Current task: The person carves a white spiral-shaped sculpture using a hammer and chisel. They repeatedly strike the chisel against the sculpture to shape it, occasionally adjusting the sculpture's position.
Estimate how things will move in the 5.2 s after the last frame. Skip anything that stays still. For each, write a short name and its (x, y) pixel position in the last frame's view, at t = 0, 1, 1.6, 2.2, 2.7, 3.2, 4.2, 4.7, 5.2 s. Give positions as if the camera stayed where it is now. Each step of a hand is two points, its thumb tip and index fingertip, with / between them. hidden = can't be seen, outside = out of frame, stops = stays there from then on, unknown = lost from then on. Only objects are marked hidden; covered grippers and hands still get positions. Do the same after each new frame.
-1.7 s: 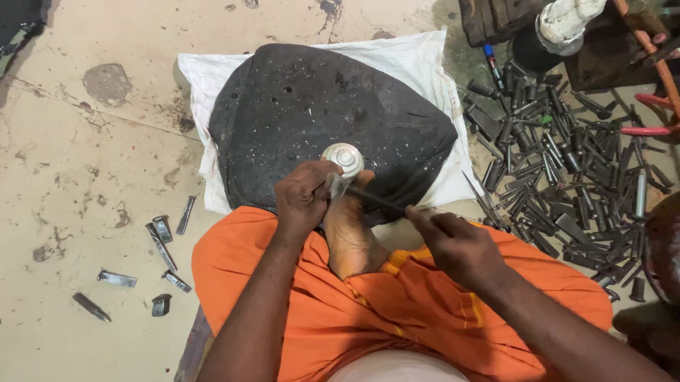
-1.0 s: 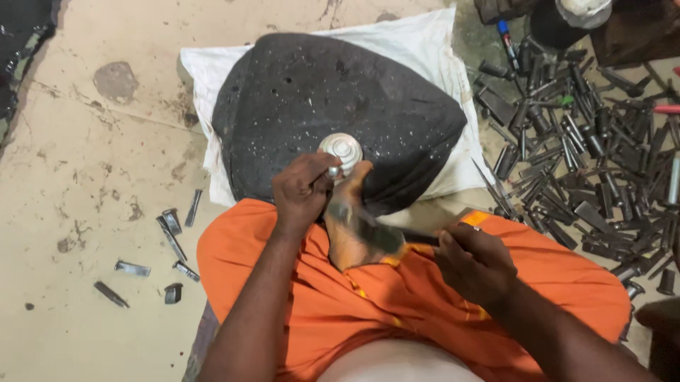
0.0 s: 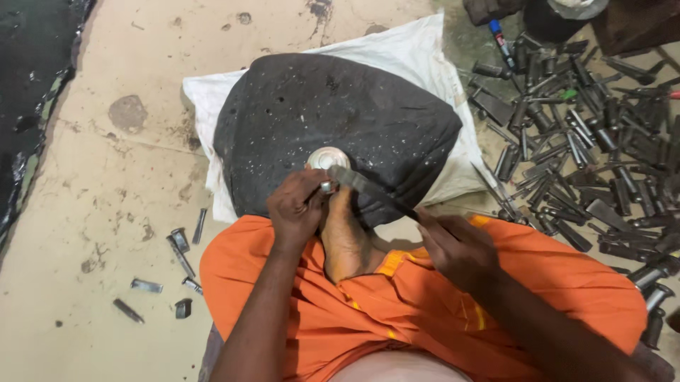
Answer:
hammer with dark handle: (387, 201) (391, 206) (386, 229) (404, 203) (486, 183) (432, 162) (398, 130) (445, 127) (401, 162)
small steel chisel: (325, 186) (331, 180) (334, 182) (324, 175) (228, 192) (298, 136) (326, 137) (331, 140) (336, 144)
left hand: (328, 185)/(324, 176) (331, 185)/(327, 173) (335, 189)/(331, 172) (330, 172)/(320, 169) (230, 186)/(228, 184) (310, 139)/(304, 130) (336, 142)/(330, 133) (336, 145)/(332, 134) (341, 148)/(339, 137)
right hand: (426, 233)/(423, 208) (426, 234)/(423, 217) (421, 244)/(422, 235) (431, 234)/(435, 211) (466, 180)/(449, 176) (438, 194)/(443, 178) (434, 182)/(427, 138) (458, 184)/(458, 144) (427, 221)/(423, 187)

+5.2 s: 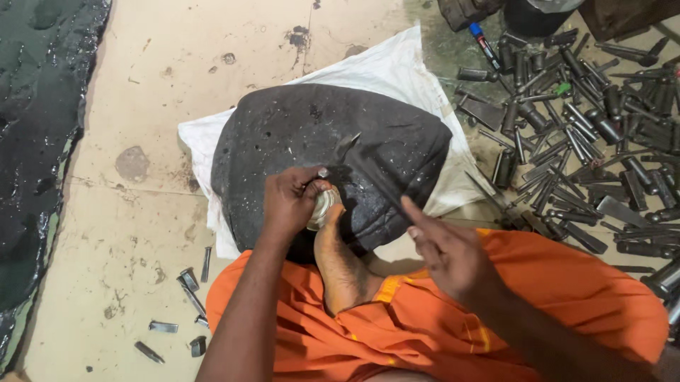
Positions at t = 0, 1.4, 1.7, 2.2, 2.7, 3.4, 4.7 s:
hammer with dark handle: (385, 188) (390, 217) (401, 214) (389, 225) (394, 232) (439, 242) (463, 224)
small steel chisel: (321, 176) (333, 187) (336, 189) (337, 192) (339, 193) (345, 200) (328, 168)
left hand: (326, 179)/(323, 168) (330, 189)/(334, 179) (327, 192)/(337, 182) (333, 197)/(337, 187) (333, 198)/(343, 188) (332, 210)/(342, 198) (331, 166)/(340, 169)
right hand: (417, 245)/(410, 211) (417, 266)/(416, 238) (422, 263)/(429, 267) (411, 279)/(412, 250) (414, 280)/(416, 252) (436, 274)/(442, 249) (459, 268)/(465, 245)

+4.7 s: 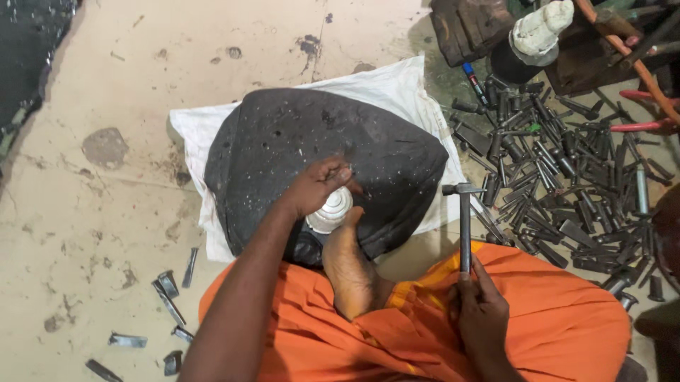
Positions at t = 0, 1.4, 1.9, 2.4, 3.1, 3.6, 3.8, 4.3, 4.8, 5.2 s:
hammer with dark handle: (465, 236) (428, 224) (413, 197) (455, 190) (417, 211) (433, 217) (444, 223) (423, 232) (413, 239) (448, 236)
small steel chisel: (344, 173) (333, 167) (346, 172) (350, 175) (354, 181) (359, 183) (360, 187) (361, 191) (362, 195) (365, 200)
left hand: (349, 170)/(354, 175) (335, 174)/(331, 163) (347, 178)/(341, 165) (348, 181)/(345, 168) (353, 187)/(351, 175) (353, 188)/(355, 175) (354, 189)/(356, 177) (358, 196)/(359, 183) (348, 202)/(363, 187) (353, 201)/(365, 191)
right hand: (463, 275)/(465, 255) (444, 270)/(439, 235) (433, 246)/(434, 204) (464, 246)/(473, 213) (436, 272)/(438, 238) (446, 269)/(448, 260) (450, 267)/(456, 241) (436, 280)/(441, 257) (430, 288)/(433, 262) (450, 286)/(462, 265)

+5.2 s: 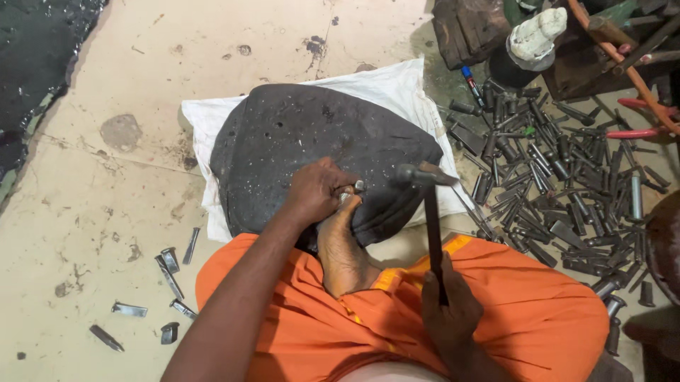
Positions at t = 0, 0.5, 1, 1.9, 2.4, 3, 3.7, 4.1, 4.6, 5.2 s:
hammer with dark handle: (432, 223) (430, 231) (424, 241) (414, 251) (400, 246) (421, 235) (418, 240) (416, 242) (419, 244) (421, 246)
white spiral sculpture: (344, 197) (344, 197) (344, 197) (344, 197) (344, 197) (344, 197) (331, 189) (339, 199) stops
small steel chisel: (356, 187) (357, 190) (354, 195) (352, 199) (348, 201) (256, 215) (261, 220) stops
left hand: (345, 189)/(358, 180) (345, 192)/(358, 184) (345, 198)/(359, 188) (341, 204)/(357, 194) (342, 207)/(358, 195) (261, 214)/(257, 210) (350, 209)/(335, 168) (336, 226)/(350, 183) (350, 212)/(332, 171) (357, 216)/(334, 167)
right hand: (432, 270)/(444, 251) (429, 274)/(439, 255) (427, 279)/(436, 260) (418, 286)/(428, 263) (413, 288)/(417, 265) (431, 263)/(426, 246) (426, 264)/(418, 246) (424, 270)/(420, 247) (427, 268)/(423, 249) (430, 262)/(421, 249)

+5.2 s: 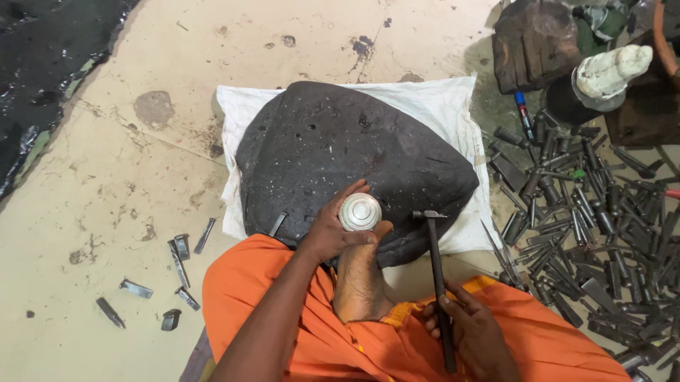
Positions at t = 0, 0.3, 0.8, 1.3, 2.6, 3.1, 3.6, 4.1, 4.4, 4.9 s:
hammer with dark handle: (438, 278) (437, 275) (439, 272) (444, 249) (462, 245) (444, 226) (422, 219) (473, 203) (466, 208) (464, 251)
small steel chisel: (277, 224) (277, 224) (277, 224) (277, 224) (337, 176) (357, 186) (364, 184) stops
left hand: (378, 240)/(362, 182) (368, 239)/(351, 192) (296, 215)/(278, 191) (120, 304)/(102, 303) (346, 180)/(347, 165) (359, 190)/(360, 177) (364, 189)/(364, 175) (369, 192)/(371, 179) (369, 191)/(372, 181) (368, 187)/(376, 172)
right hand: (445, 299)/(437, 280) (446, 298)/(435, 279) (447, 293)/(439, 273) (446, 270)/(436, 251) (464, 290)/(462, 260) (460, 277)/(466, 242) (454, 279)/(453, 239) (475, 280)/(480, 240) (471, 285)/(474, 250) (466, 295)/(474, 262)

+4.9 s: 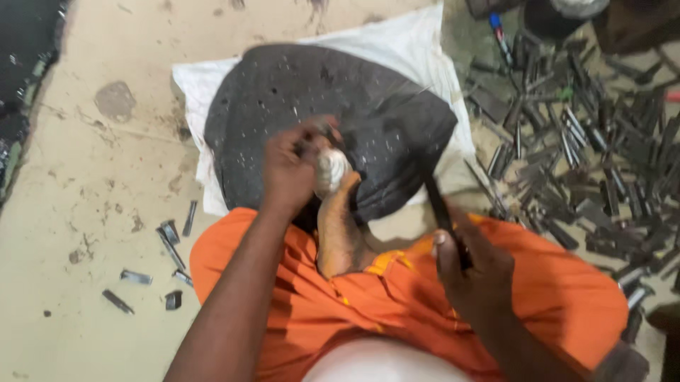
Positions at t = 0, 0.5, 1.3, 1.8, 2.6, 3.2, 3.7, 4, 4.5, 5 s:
hammer with dark handle: (432, 189) (418, 172) (400, 168) (462, 146) (405, 181) (402, 190) (400, 207) (402, 206) (470, 189) (405, 173)
small steel chisel: (322, 136) (322, 138) (327, 140) (331, 144) (336, 150) (339, 155) (340, 160) (342, 162) (293, 124) (322, 131)
left hand: (327, 140)/(332, 124) (329, 145)/(324, 133) (338, 147)/(332, 135) (338, 152)/(333, 139) (341, 157)/(339, 142) (338, 158)/(340, 146) (339, 165)/(342, 150) (334, 167)/(341, 153) (306, 136)/(306, 123) (327, 139)/(321, 125)
right hand: (439, 233)/(444, 198) (435, 228)/(440, 188) (432, 221)/(432, 185) (454, 222)/(459, 184) (430, 239)/(436, 229) (428, 249)/(433, 230) (428, 251)/(432, 233) (426, 254)/(429, 241) (446, 246)/(465, 215) (427, 234)/(431, 192)

